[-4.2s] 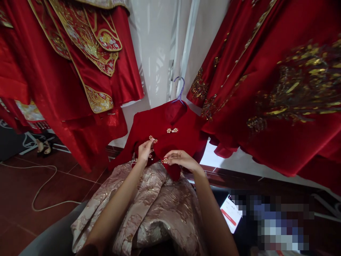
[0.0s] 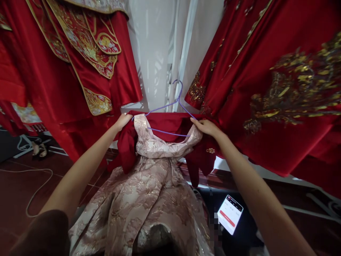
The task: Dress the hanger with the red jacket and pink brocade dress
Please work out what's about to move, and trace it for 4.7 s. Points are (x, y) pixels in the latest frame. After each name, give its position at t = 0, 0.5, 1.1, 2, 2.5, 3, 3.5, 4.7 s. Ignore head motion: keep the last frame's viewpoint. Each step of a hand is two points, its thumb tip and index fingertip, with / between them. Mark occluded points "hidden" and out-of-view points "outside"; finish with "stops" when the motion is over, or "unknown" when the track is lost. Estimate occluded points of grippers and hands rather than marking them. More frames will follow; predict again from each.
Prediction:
red velvet jacket: (166, 127) (131, 155) stops
pink brocade dress: (152, 196) (151, 196) (150, 195) (151, 202) (152, 201) (151, 201) (149, 200) (150, 196)
left hand: (134, 119)/(135, 120) (140, 124)/(140, 119) (135, 117)/(137, 120) (176, 145)/(174, 146) (173, 149)/(171, 150) (162, 146)/(159, 148) (167, 148)/(163, 150) (131, 121)/(131, 127)
right hand: (191, 121)/(196, 129) (200, 122)/(200, 125) (207, 125)/(208, 127) (203, 145)/(202, 147) (209, 142)/(208, 145) (216, 141)/(216, 144) (211, 130)/(209, 133) (205, 118)/(207, 128)

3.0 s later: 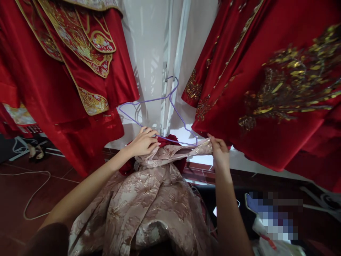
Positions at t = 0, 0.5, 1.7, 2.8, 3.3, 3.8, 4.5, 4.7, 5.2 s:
red velvet jacket: (166, 141) (166, 141) (166, 141) (166, 141) (127, 153) (127, 140) (145, 128) (146, 128) (163, 122)
left hand: (159, 144)/(157, 146) (164, 146)/(160, 148) (128, 120)/(128, 126) (143, 111)/(144, 116) (134, 140)/(132, 141) (140, 99)/(140, 103) (157, 110)/(154, 115) (154, 110)/(151, 113) (152, 115)/(150, 113)
right hand: (213, 138)/(213, 141) (207, 127)/(206, 130) (201, 115)/(204, 126) (201, 117)/(204, 127) (201, 116)/(204, 127) (197, 119)/(197, 128) (176, 115)/(181, 120) (167, 128)/(173, 130) (195, 113)/(198, 105)

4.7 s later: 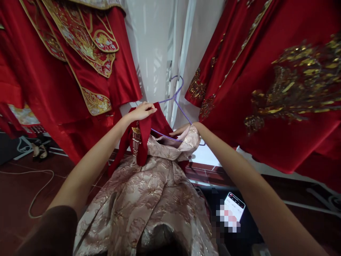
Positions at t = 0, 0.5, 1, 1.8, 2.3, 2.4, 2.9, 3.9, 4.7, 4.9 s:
red velvet jacket: (149, 128) (167, 123) (169, 124) (169, 127) (167, 143) stops
left hand: (157, 110)/(154, 113) (156, 115)/(154, 114) (156, 117)/(154, 115) (158, 121)/(155, 120) (166, 122)/(169, 129) (164, 128)/(168, 129) (166, 139)/(165, 138) (169, 139)/(169, 142) (158, 138)/(164, 140) (151, 141)/(153, 140)
right hand: (171, 129)/(177, 131) (200, 113)/(202, 105) (218, 125)/(219, 121) (174, 130)/(177, 129) (172, 132)/(172, 131) (175, 132)/(173, 131) (171, 137)/(171, 133) (171, 139)/(170, 130) (190, 150)/(191, 145) (198, 145)/(197, 140)

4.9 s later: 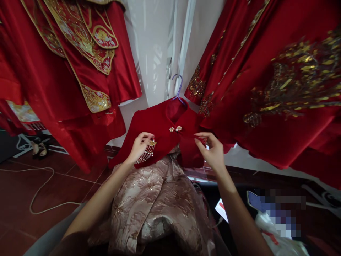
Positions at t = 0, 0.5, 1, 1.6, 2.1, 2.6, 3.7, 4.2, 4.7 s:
left hand: (150, 138)/(153, 137) (152, 144)/(154, 140) (153, 144)/(153, 141) (156, 142)/(155, 140) (154, 144)/(154, 139) (155, 165)/(148, 149) (149, 156)/(148, 153) (151, 159)/(151, 155) (152, 158)/(153, 155)
right hand: (196, 141)/(196, 136) (159, 151)/(159, 142) (158, 143)/(158, 138) (159, 140)/(159, 136) (159, 141)/(159, 138) (170, 154)/(168, 153) (165, 160)/(166, 157) (156, 158)/(159, 157) (155, 156)/(154, 155)

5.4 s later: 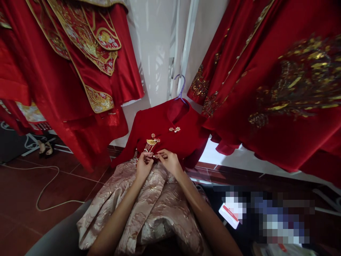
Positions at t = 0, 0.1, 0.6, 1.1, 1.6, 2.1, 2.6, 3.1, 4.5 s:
red velvet jacket: (166, 137) (166, 137) (166, 137) (166, 137) (166, 137) (169, 137) (171, 138) (174, 139) (169, 119)
left hand: (152, 160)/(151, 155) (152, 160)/(151, 156) (155, 159)/(154, 158) (155, 159)/(154, 157) (156, 162)/(156, 158) (157, 139)/(158, 139) (169, 137)/(169, 136) (177, 132)/(176, 129) (138, 114)/(139, 107)
right hand: (159, 155)/(158, 154) (164, 152)/(162, 152) (160, 158)/(159, 156) (158, 160)/(159, 157) (158, 163)/(160, 156) (167, 164)/(169, 160) (171, 169)/(172, 164) (176, 172)/(177, 166) (192, 116)/(199, 118)

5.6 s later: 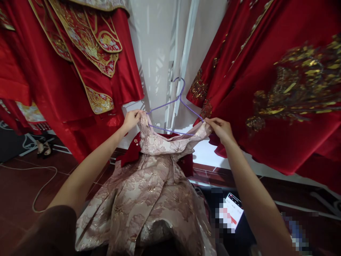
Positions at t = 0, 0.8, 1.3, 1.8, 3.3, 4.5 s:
pink brocade dress: (152, 192) (154, 200) (154, 198) stops
left hand: (141, 112)/(143, 115) (178, 146)/(176, 146) (178, 151)/(176, 152) (172, 150)/(171, 152) (132, 120)/(134, 121) (134, 123)/(134, 122)
right hand: (207, 120)/(207, 123) (198, 146)/(198, 151) (217, 141)/(217, 144) (217, 134)/(216, 137) (204, 120)/(204, 125) (203, 119)/(205, 125)

